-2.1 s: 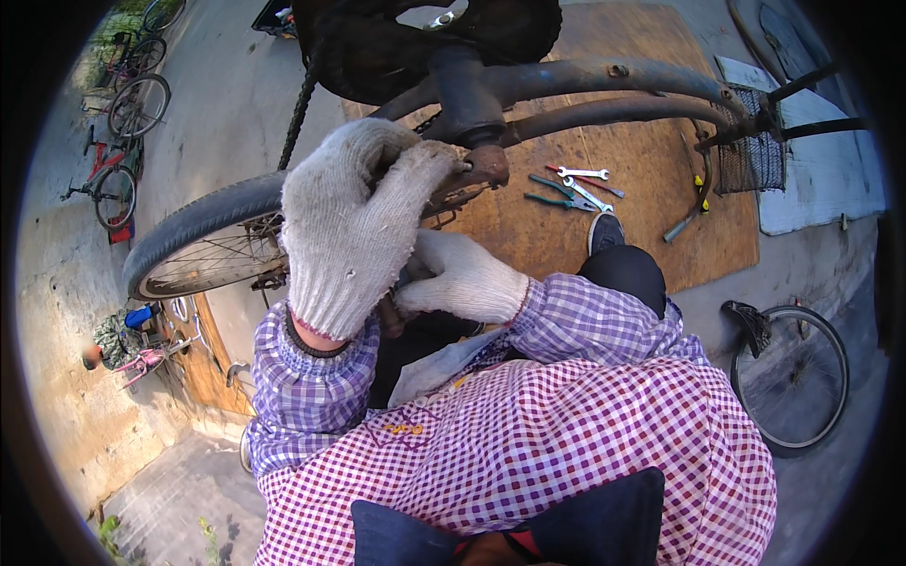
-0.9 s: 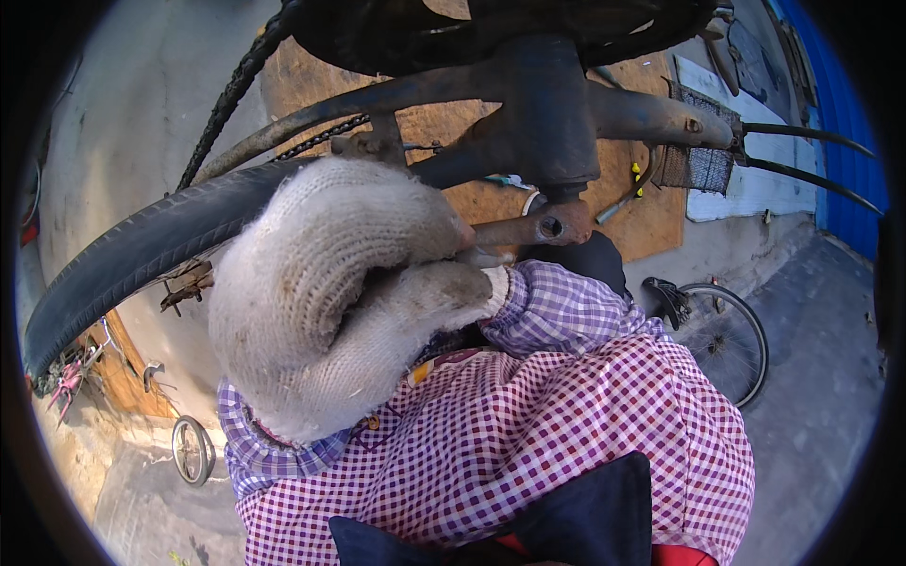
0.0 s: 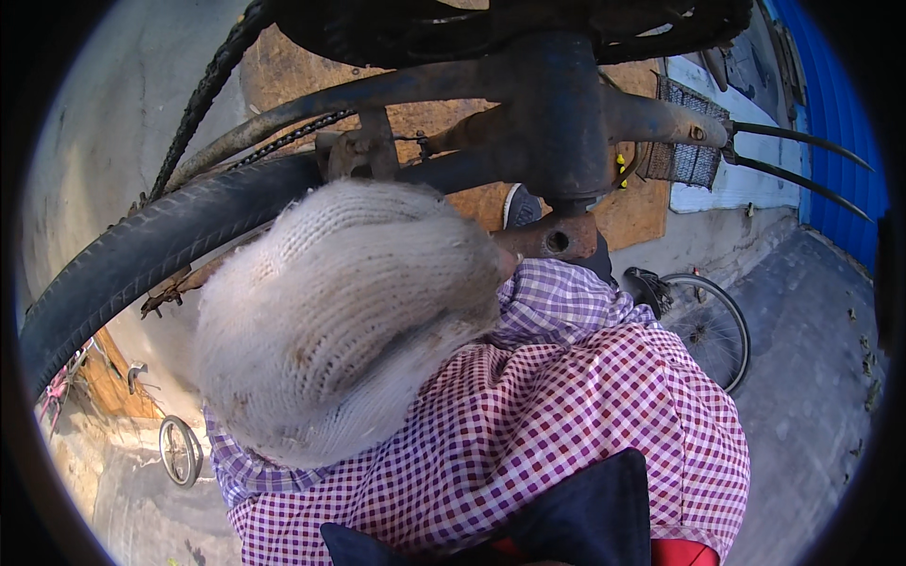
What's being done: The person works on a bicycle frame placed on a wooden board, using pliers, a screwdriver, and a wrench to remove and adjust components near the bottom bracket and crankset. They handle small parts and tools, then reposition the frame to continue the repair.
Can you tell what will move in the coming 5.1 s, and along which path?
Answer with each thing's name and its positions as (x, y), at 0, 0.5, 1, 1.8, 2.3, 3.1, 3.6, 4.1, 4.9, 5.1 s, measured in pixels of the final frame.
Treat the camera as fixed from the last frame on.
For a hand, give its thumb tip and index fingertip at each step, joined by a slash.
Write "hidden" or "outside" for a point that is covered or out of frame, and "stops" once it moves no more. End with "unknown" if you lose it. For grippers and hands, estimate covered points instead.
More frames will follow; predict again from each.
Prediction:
small metal cotter pin: (504, 249) (518, 240) (513, 242) (503, 247) (507, 225) (509, 209) (488, 197) (388, 135) (316, 177) (308, 189)
rusty crank arm with pedal: (527, 241) (530, 227) (536, 227) (545, 227) (499, 216) (470, 201) (455, 190) (322, 261) (223, 188) (223, 188)
left hand: (396, 313)/(329, 197) (442, 289)/(453, 220) (397, 332)/(386, 243) (459, 310)/(466, 217) (453, 247)/(457, 187) (477, 232)/(483, 185) (457, 211)/(456, 166) (350, 140)/(349, 113) (301, 206)/(287, 182) (309, 222)/(293, 198)
right hand: (370, 330)/(339, 305) (358, 330)/(326, 306) (349, 326)/(325, 309) (345, 328)/(318, 301) (341, 336)/(321, 308) (341, 319)/(310, 298) (340, 328)/(300, 277) (323, 284)/(305, 255) (321, 184)/(309, 201) (318, 188)/(305, 206)

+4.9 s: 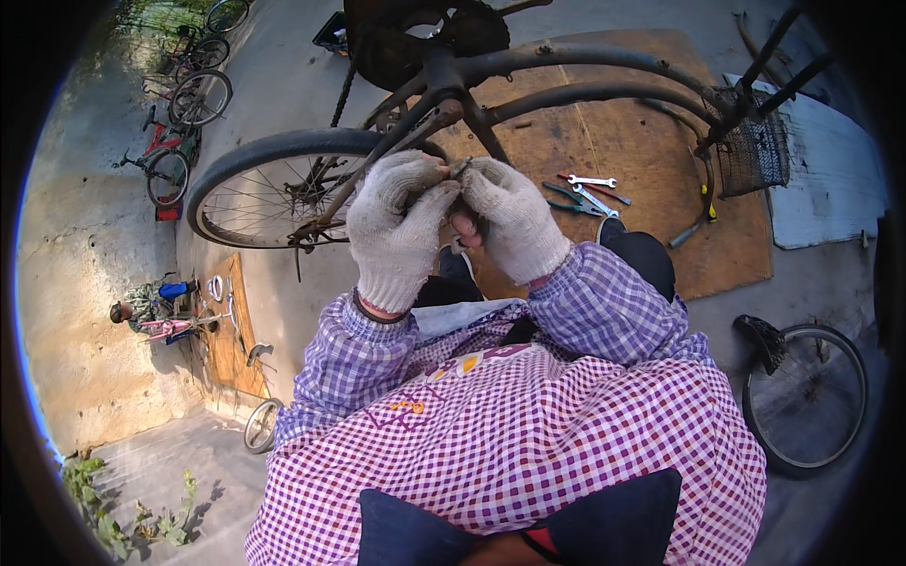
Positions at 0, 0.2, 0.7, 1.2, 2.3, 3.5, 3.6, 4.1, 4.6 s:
small metal cotter pin: (460, 167) (448, 175) (456, 174) (448, 164) (501, 107) (442, 113) (440, 110) (403, 127) (250, 285)
rusty crank arm with pedal: (385, 153) (385, 153) (377, 205) (374, 206) (278, 158) (273, 174) stops
dark bicycle chain: (344, 93) (344, 93) (344, 93) (344, 93) (344, 93) (344, 93) (344, 93) (271, 94) (245, 122)
left hand: (445, 186)/(436, 165) (445, 202)/(434, 179) (392, 221)/(359, 201) (384, 224)/(357, 205) (223, 199)/(250, 166) (247, 101)/(248, 86) (257, 104)/(259, 89) (278, 115)/(284, 101) (241, 135)/(241, 122)
right hand: (464, 173)/(448, 185) (458, 176)/(442, 188) (455, 182)/(446, 196) (449, 175)/(439, 184) (501, 115)/(490, 121) (446, 114)/(442, 123) (444, 114)/(441, 124) (410, 131)/(411, 141) (263, 279)/(254, 255)

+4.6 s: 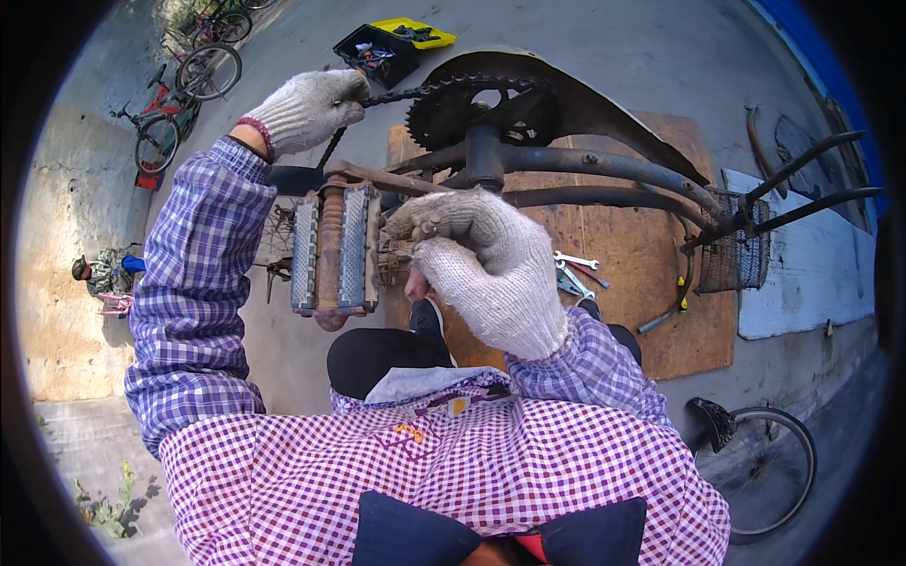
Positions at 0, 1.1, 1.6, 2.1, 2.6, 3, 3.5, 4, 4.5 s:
small metal cotter pin: (402, 252) (277, 207) (235, 255) (274, 211) (258, 202) (262, 195) hidden hidden hidden
rusty crank arm with pedal: (337, 233) (311, 152) (218, 234) (297, 154) (295, 139) (302, 133) (305, 125) (316, 125) (324, 111)
dark bicycle chain: (379, 99) (370, 97) (351, 111) (379, 99) (392, 86) (396, 76) (402, 63) (411, 55) (417, 65)
left hand: (357, 108)/(355, 95) (337, 102)/(339, 93) (282, 147)/(291, 136) (330, 111)/(336, 100) (347, 85)/(354, 77) (359, 61)/(372, 53) (375, 52)/(380, 44) (389, 35)/(392, 30) (395, 50)/(404, 33)
right hand: (428, 251)/(412, 226) (289, 217)/(283, 196) (237, 262)/(228, 245) (279, 222)/(274, 199) (267, 210)/(265, 192) (274, 205)/(268, 184) (272, 194)/(270, 174) (282, 200)/(271, 168) (293, 182)/(280, 152)

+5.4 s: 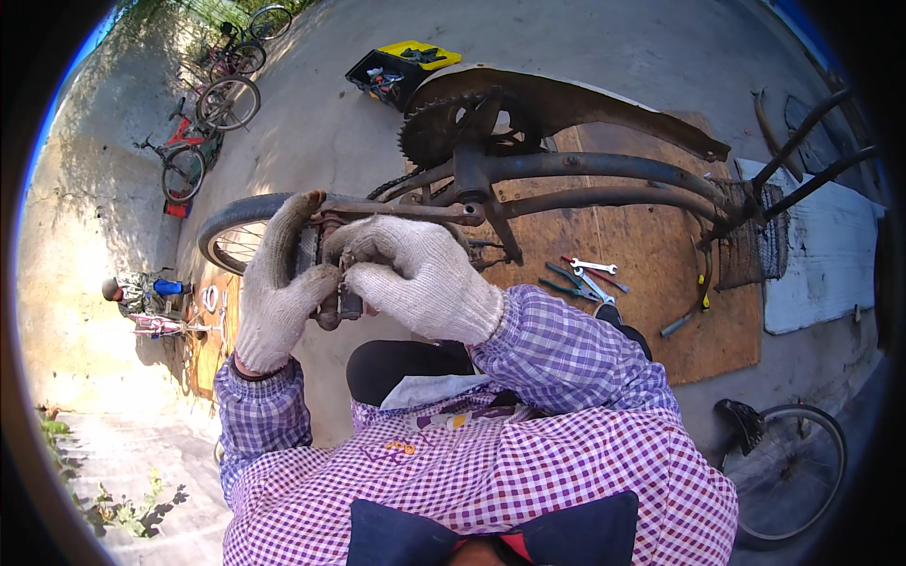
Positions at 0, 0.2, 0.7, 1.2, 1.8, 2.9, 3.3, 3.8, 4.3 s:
small metal cotter pin: (348, 260) (370, 273) (402, 279) (421, 283) hidden (483, 211) hidden hidden hidden
rusty crank arm with pedal: (330, 248) (341, 261) (318, 254) (335, 262) (362, 257) (356, 247) (341, 254) (301, 297) (315, 310)
old dark bicycle frame with rear wheel: (473, 170) (473, 170) (473, 170) (473, 170) (473, 170) (473, 170) (473, 170) (421, 206) (433, 227)
left hand: (327, 262)/(312, 198) (338, 269)/(317, 215) (316, 259)/(295, 210) (333, 259)/(318, 226) (362, 254)/(351, 230) (349, 249)/(339, 216) (334, 256)/(321, 216) (303, 309)/(270, 247) (311, 333)/(293, 265)
right hand: (356, 275)/(338, 247) (381, 282)/(366, 260) (415, 272)/(417, 268) (426, 286)/(431, 276) (455, 275)/(452, 268) (492, 209)/(493, 215) (597, 142)/(598, 146) (607, 144)/(591, 144) (613, 143)/(589, 140)

